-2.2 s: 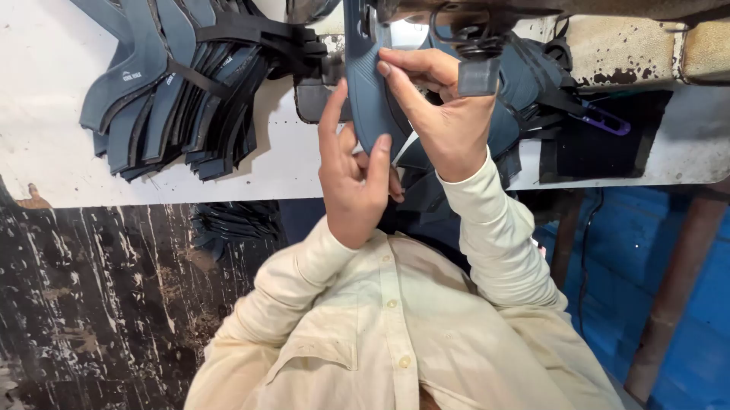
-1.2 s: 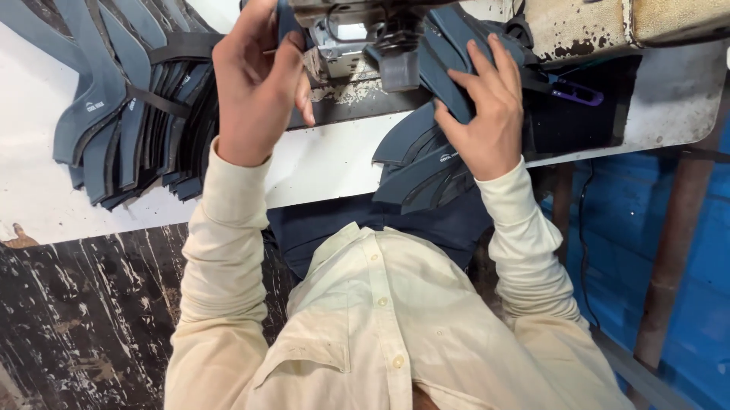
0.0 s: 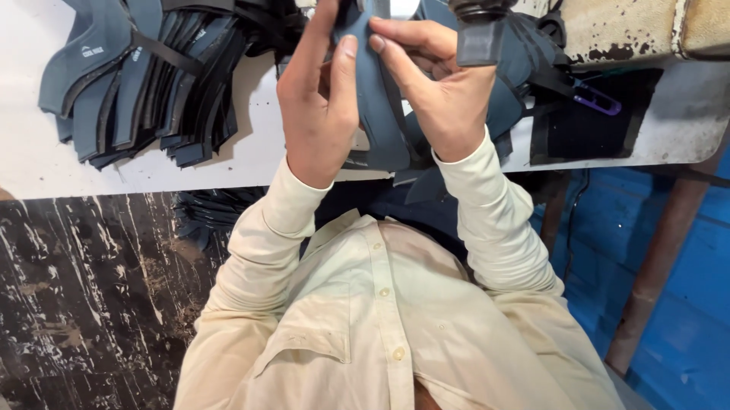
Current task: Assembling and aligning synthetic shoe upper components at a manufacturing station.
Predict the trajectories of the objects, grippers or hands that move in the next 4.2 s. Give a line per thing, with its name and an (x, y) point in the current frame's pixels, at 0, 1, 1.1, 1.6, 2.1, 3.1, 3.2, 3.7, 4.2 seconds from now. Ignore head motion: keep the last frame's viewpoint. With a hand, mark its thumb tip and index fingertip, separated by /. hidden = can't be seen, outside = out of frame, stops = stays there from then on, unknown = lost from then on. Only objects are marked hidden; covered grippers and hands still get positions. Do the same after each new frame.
blue-grey shoe upper piece: (374, 91) (363, 86) (362, 85) (352, 71) (347, 16) (360, 16) (365, 11) (352, 18) (354, 13)
left hand: (347, 49)/(330, 1) (351, 112)/(325, 54) (352, 113)/(324, 52) (340, 87)/(318, 28) outside outside outside (349, 17)/outside (338, 8)/(324, 1)
right hand: (386, 45)/(382, 20) (387, 46)/(383, 21) (385, 46)/(383, 23) (382, 47)/(379, 23) (377, 40)/(376, 22) outside/(712, 147) (722, 135)/(715, 131) (710, 127)/(726, 117) (709, 138)/(728, 131)

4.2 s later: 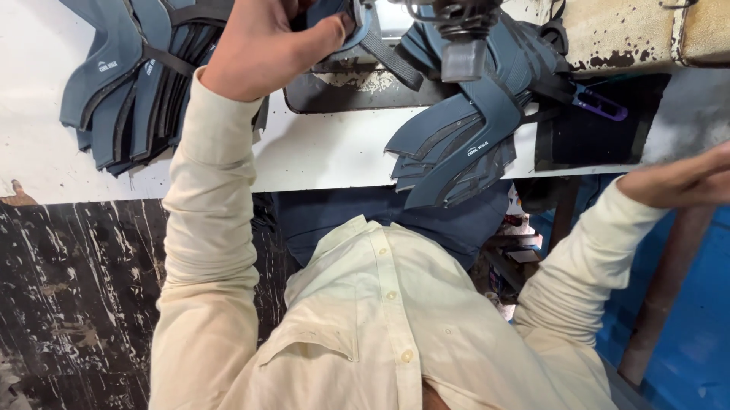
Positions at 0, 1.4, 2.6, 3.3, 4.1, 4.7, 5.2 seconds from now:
stack of blue-grey shoe uppers with black straps: (146, 68) (146, 68) (146, 68) (159, 81) (115, 81) stops
fanned stack of blue-grey shoe uppers: (479, 112) (479, 112) (478, 111) (495, 104) (514, 99) stops
blue-grey shoe upper piece: (359, 28) (359, 68) (333, 29) (333, 29) hidden hidden hidden
left hand: (344, 24)/(331, 16) (359, 120)/(321, 63) (449, 156)/(433, 121) (300, 104)/(290, 71) (360, 124)/(335, 70) (360, 71)/(345, 33) (366, 79)/(345, 38)
right hand: (716, 149)/outside (384, 58)/(381, 39) (462, 79)/(504, 10) (498, 77)/(516, 47) (400, 129)/(416, 86) (392, 67)/(387, 45) (395, 69)/(389, 48)

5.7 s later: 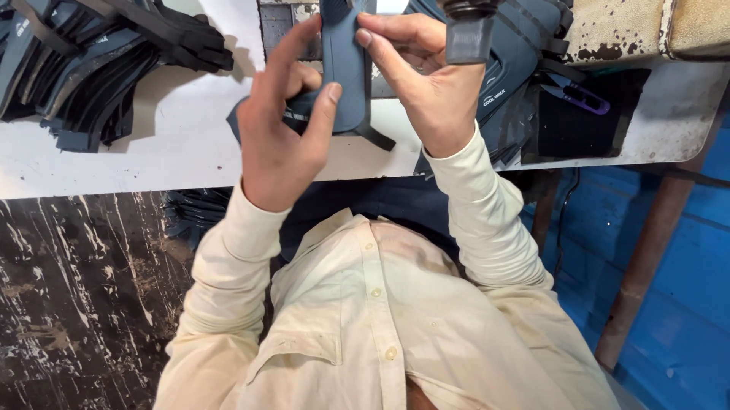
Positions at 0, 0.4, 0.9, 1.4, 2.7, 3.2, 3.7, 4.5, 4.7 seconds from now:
blue-grey shoe upper piece: (346, 74) (339, 44) (341, 5) outside (320, 11) (334, 27) (331, 9) (327, 5) (334, 16)
left hand: (331, 88)/(302, 27) (328, 20)/outside outside (272, 68)/(240, 36) outside (321, 13)/outside outside outside/(318, 12) (338, 2)/outside
right hand: (373, 40)/(369, 16) (372, 36)/(369, 16) (379, 28)/(376, 4) (403, 52)/(421, 4) (469, 76)/(473, 48) (666, 133)/(667, 101) (706, 123)/(707, 115) (646, 149)/(718, 152) (523, 123)/(535, 84)

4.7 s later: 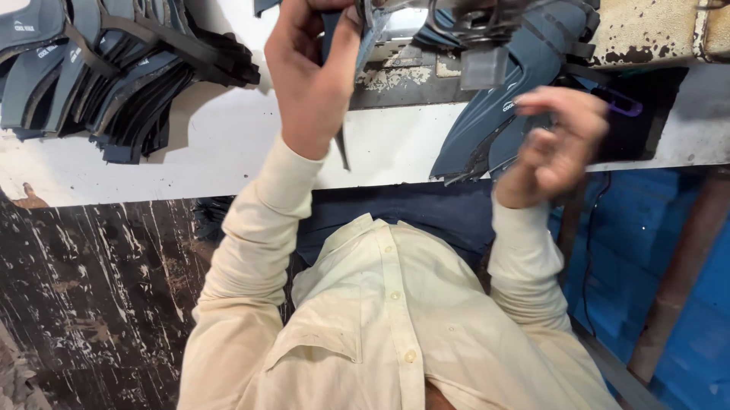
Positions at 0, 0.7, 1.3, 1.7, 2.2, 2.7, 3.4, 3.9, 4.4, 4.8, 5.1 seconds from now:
blue-grey shoe upper piece: (356, 34) (363, 84) (343, 39) (334, 20) (335, 31) (335, 31) hidden hidden hidden hidden hidden
blue-grey shoe upper piece: hidden hidden hidden hidden (478, 109) (376, 117) (381, 115) (371, 102) (372, 96) (367, 99) (359, 81)
left hand: (359, 21)/(356, 18) (367, 102)/(330, 60) (337, 63)/(308, 2) (328, 23)/outside (365, 129)/(366, 113) (361, 114)/(336, 68) (360, 75)/(335, 33) (361, 123)/(330, 70) (361, 118)/(333, 63) (357, 120)/(329, 66) (345, 92)/(322, 34)
right hand: (541, 132)/(553, 93) (385, 52)/(382, 32) (382, 56)/(380, 36) (472, 45)/(494, 16) (457, 148)/(496, 119) (401, 99)/(412, 60) (388, 65)/(384, 42) (389, 59)/(385, 38) (390, 62)/(387, 40) (389, 63)/(385, 42) (382, 62)/(380, 42)

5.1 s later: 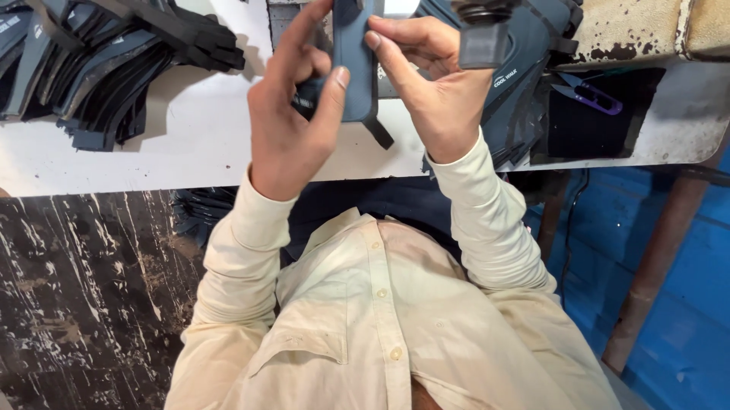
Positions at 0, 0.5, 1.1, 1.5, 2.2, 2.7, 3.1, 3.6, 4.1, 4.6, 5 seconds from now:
blue-grey shoe upper piece: (356, 63) (350, 24) (348, 6) (360, 19) (350, 11) (361, 10) (346, 10) (364, 72) (355, 78) (345, 51) (339, 22)
left hand: (341, 74)/(316, 8) outside outside (347, 0)/(345, 6) outside (345, 4)/outside (345, 3)/(333, 22) (359, 39)/(346, 2) (367, 126)/(315, 68) (348, 96)/(297, 28) (335, 43)/outside
right hand: (380, 43)/(379, 21) (377, 38)/(376, 19) (390, 44)/(386, 41) (470, 52)/(482, 27) (727, 136)/(728, 126) (726, 140)/(726, 128) (625, 159)/(684, 120) (390, 50)/(388, 23) (377, 47)/(371, 27) (375, 44)/(372, 24) (495, 39)/(516, 13)

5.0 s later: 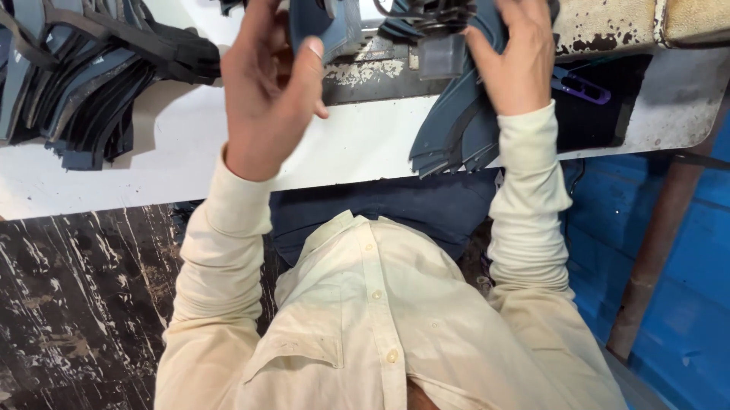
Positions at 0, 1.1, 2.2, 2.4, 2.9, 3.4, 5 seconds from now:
blue-grey shoe upper piece: hidden (362, 104) (326, 47) (324, 25) (338, 29) (334, 23) (347, 84)
left hand: (315, 46)/outside (341, 79)/(312, 26) (311, 29)/outside outside (324, 14)/outside (314, 4)/(315, 7) (327, 41)/(314, 10)
right hand: (477, 33)/(496, 6) (368, 62)/(366, 34) (357, 48)/(352, 25) (357, 44)/(352, 23) (479, 40)/(482, 27) unknown

